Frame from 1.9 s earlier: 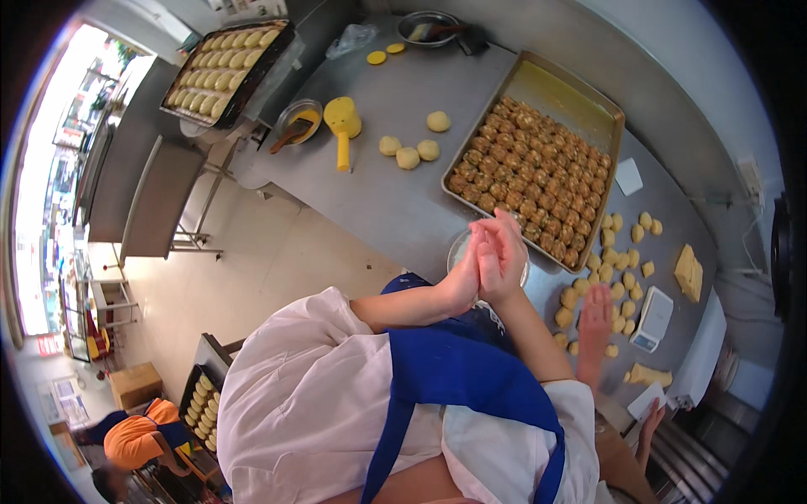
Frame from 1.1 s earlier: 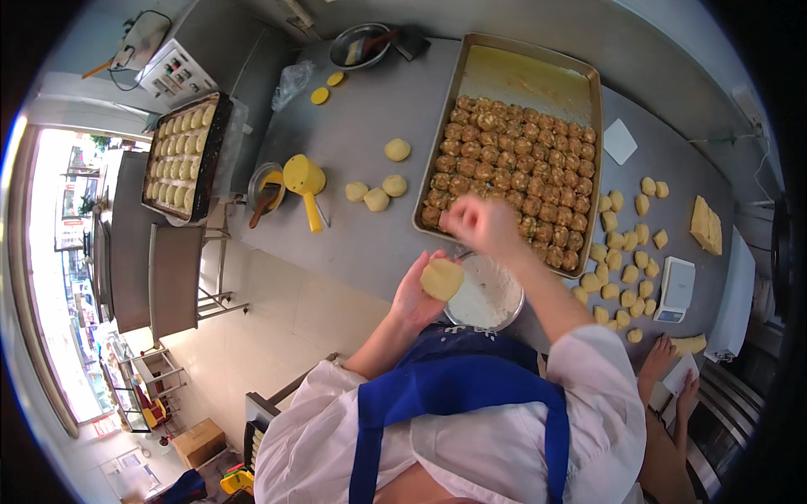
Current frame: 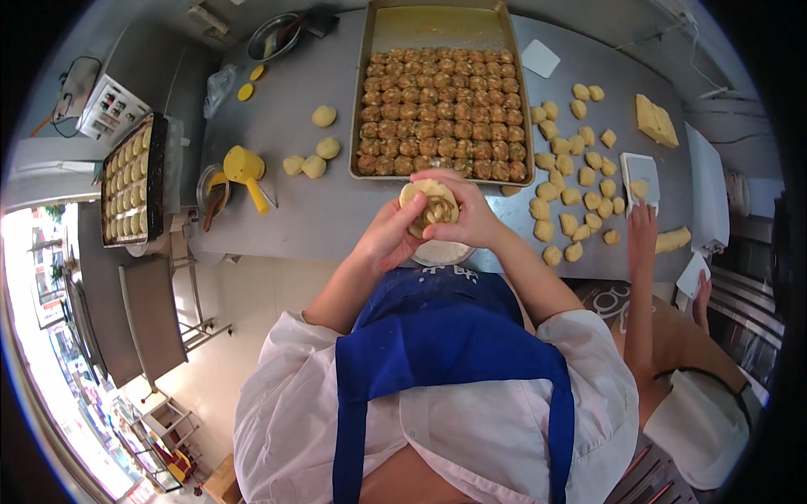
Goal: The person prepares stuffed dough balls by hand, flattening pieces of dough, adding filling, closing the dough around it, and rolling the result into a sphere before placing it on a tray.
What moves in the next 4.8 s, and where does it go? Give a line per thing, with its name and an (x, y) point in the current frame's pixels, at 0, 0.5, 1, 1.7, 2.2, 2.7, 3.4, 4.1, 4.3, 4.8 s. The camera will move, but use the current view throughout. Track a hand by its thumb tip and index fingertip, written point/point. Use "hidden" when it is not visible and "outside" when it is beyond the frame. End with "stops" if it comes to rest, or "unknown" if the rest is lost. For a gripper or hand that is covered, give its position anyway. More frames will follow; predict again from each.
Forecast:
pale yellow dough piece: (427, 199) (448, 180) (425, 184) (431, 178) (437, 187) (419, 191) (424, 190) (424, 201) (428, 198) (423, 205)
brown filling ball: (435, 212) (457, 199) (431, 205) (440, 192) hidden hidden hidden hidden hidden hidden
left hand: (419, 195)/(437, 187) (429, 194)/(450, 177) (409, 192)/(431, 169) (427, 191)/(439, 157) (431, 196)/(439, 159) (428, 201)/(430, 158) (434, 207)/(432, 159) (410, 176)/(442, 171) (417, 168)/(444, 170) (383, 175)/(427, 170)
right hand: (422, 232)/(420, 184) (428, 222)/(455, 168) (435, 212)/(429, 179) (441, 196)/(432, 176) (442, 199)/(432, 188) (439, 193)/(424, 185) (446, 202)/(435, 188) (419, 241)/(402, 210) (429, 236)/(412, 200) (420, 227)/(426, 180)

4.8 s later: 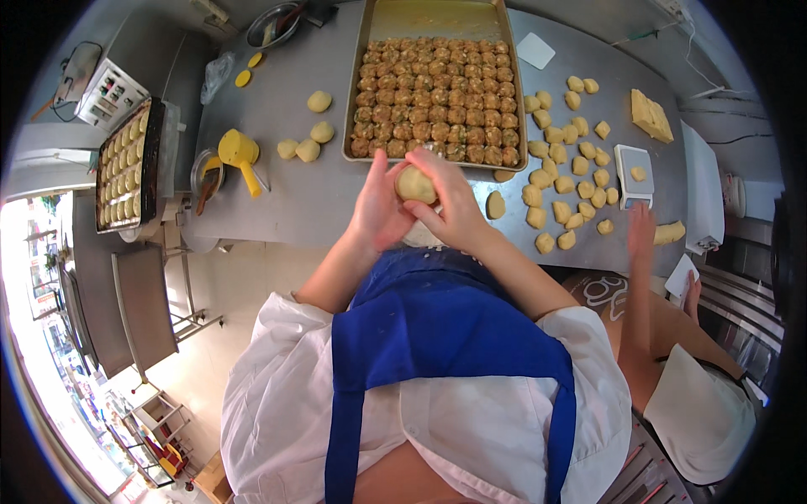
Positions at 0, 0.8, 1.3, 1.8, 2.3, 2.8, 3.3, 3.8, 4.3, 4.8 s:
pale yellow dough piece: (415, 185) (316, 176) (271, 175) stops
pale yellow dough piece: (496, 204) (496, 204) (495, 201) (427, 213) (407, 229) (434, 223) (377, 151) (368, 173) (359, 146) (401, 144)
brown filling ball: hidden hidden hidden hidden hidden hidden hidden (376, 52) (369, 38) (418, 160)
left hand: (375, 151)/(418, 148) (355, 179)/(378, 177) (395, 188)/(423, 193) (407, 169)/(456, 173) (374, 151)/(439, 148) (399, 152)/(462, 161) (351, 156)/(392, 147) (384, 194)/(388, 191) (373, 167)/(379, 163) (395, 146)/(417, 143)
right hand: (410, 202)/(418, 154) (438, 243)/(437, 213) (492, 218)/(491, 200) (432, 227)/(437, 202) (394, 186)/(387, 155) (437, 148)/(412, 137) (384, 148)/(390, 136) (372, 52)/(383, 42) (368, 33)/(371, 38) (400, 178)/(398, 134)

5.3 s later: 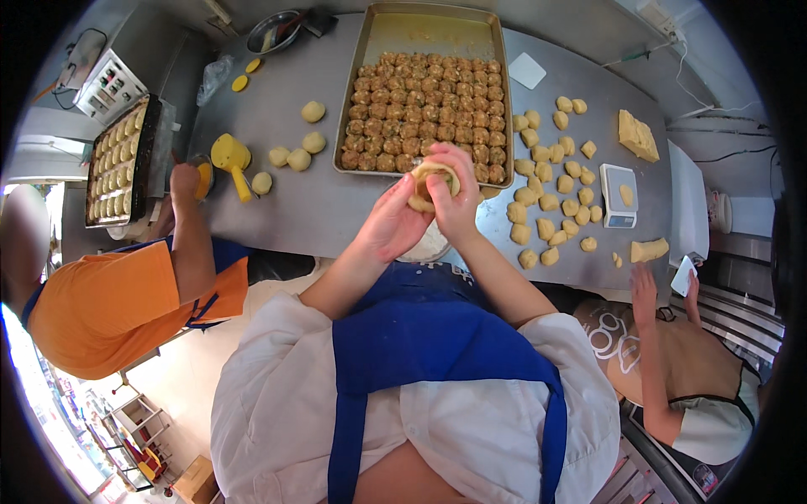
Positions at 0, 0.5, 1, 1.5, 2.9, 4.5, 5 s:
pale yellow dough piece: (432, 183) (413, 184) (414, 190) (419, 187) (391, 198) (308, 172) (308, 172)
pale yellow dough piece: hidden hidden hidden hidden (472, 199) (396, 219) (397, 251)
brown filling ball: (435, 185) (417, 189) hidden hidden hidden hidden hidden
left hand: (407, 174)/(429, 164) (400, 179)/(419, 161) (405, 184)/(420, 163) (417, 193)/(418, 154) (361, 158)/(413, 150) (360, 207)/(377, 203) (346, 192)/(419, 177)
right hand: (421, 185)/(425, 162) (417, 192)/(415, 160) (422, 192)/(409, 177) (428, 182)/(414, 170) (388, 219)/(389, 174) (399, 226)/(404, 213) (381, 264)/(375, 195)

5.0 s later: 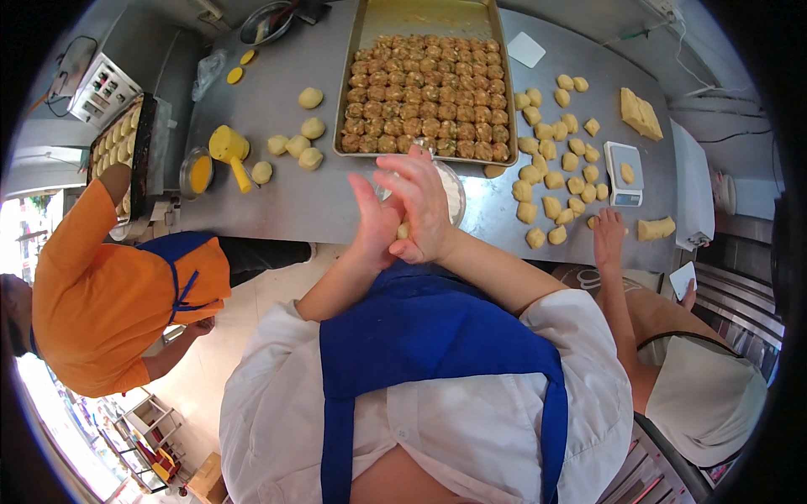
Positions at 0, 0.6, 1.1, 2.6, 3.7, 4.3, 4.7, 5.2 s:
pale yellow dough piece: (403, 231) (390, 216) (344, 167) (382, 157) (426, 155) (411, 166) (403, 161) (407, 169)
brown filling ball: hidden hidden hidden (391, 116) (427, 161) (415, 177) hidden hidden
left hand: (349, 172)/(424, 156) (347, 160)/(412, 157) (284, 145)/(359, 111) (375, 150)/(382, 147) (405, 153)/(424, 134) (403, 161)/(419, 141) (401, 157)/(414, 132) (415, 166)/(419, 132)
right hand: (387, 244)/(380, 173) (372, 170)/(365, 153) (363, 178)/(355, 146) (389, 112)/(387, 94) (425, 163)/(420, 138) (424, 160)/(408, 142) (420, 153)/(405, 139) (421, 156)/(411, 155)

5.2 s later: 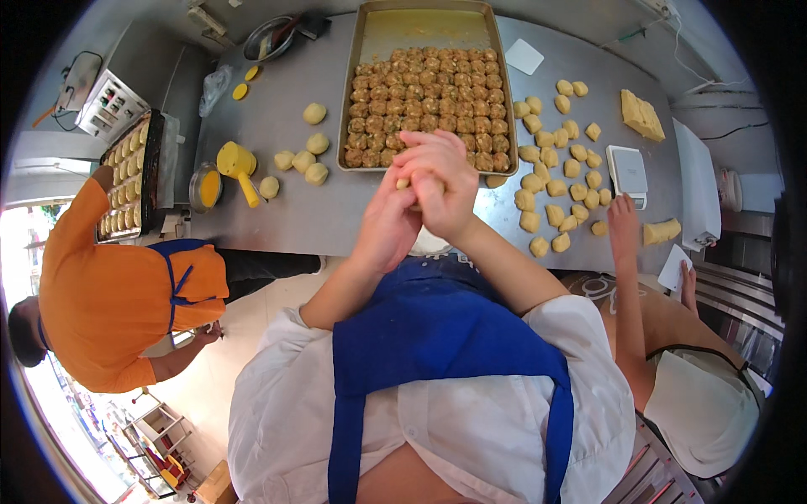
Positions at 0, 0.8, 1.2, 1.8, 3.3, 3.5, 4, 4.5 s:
pale yellow dough piece: (405, 184) (408, 190) (412, 195) (399, 205) (284, 179) stops
pale yellow dough piece: hidden hidden hidden (505, 214) (403, 248) (399, 221) (393, 192) (383, 187)
left hand: (412, 181)/(416, 146) (415, 193)/(410, 150) (410, 195)/(415, 154) (376, 171)/(412, 167) (346, 187)/(406, 167) (352, 168)/(420, 163) (303, 146)/(391, 107) (373, 179)/(383, 175)
right hand: (417, 171)/(407, 170) (424, 179)/(404, 176) (426, 192)/(399, 178) (398, 214)/(386, 179) (381, 205)/(373, 189) (377, 182)/(375, 168) (405, 190)/(405, 168) (399, 56)/(411, 49)

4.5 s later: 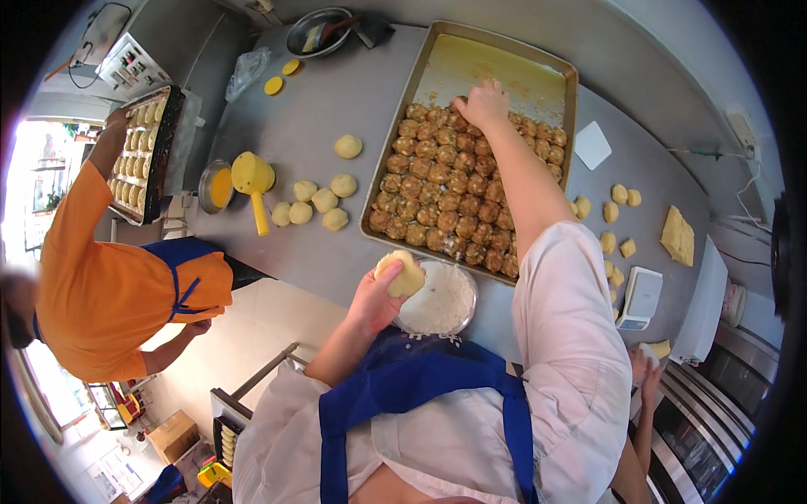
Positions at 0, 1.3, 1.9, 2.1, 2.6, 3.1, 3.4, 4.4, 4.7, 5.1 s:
pale yellow dough piece: (401, 273) (418, 256) (413, 306) (417, 276) (404, 288) (425, 285) (425, 291) (414, 306) (411, 307) (400, 321)
brown filling ball: (459, 108) (429, 247) (413, 307) (415, 281) (405, 293) hidden hidden hidden (408, 316) (410, 324)
left hand: (393, 260)/(405, 253) (412, 230)/(427, 221) (397, 287)/(423, 278) (403, 271)/(422, 258) (391, 285)/(404, 263) (422, 300)/(432, 275) (423, 311)/(429, 281) (418, 321)/(405, 270) (414, 313)/(411, 271) (408, 322)/(406, 269)
right hand: (457, 102)/(472, 95) (419, 256)/(417, 213) (406, 313)/(402, 282) (410, 287)/(408, 254) (409, 290)/(396, 250) (435, 294)/(414, 260) (436, 302)/(412, 276) (424, 315)/(404, 299) (411, 332)/(393, 305) (404, 351)/(392, 318)

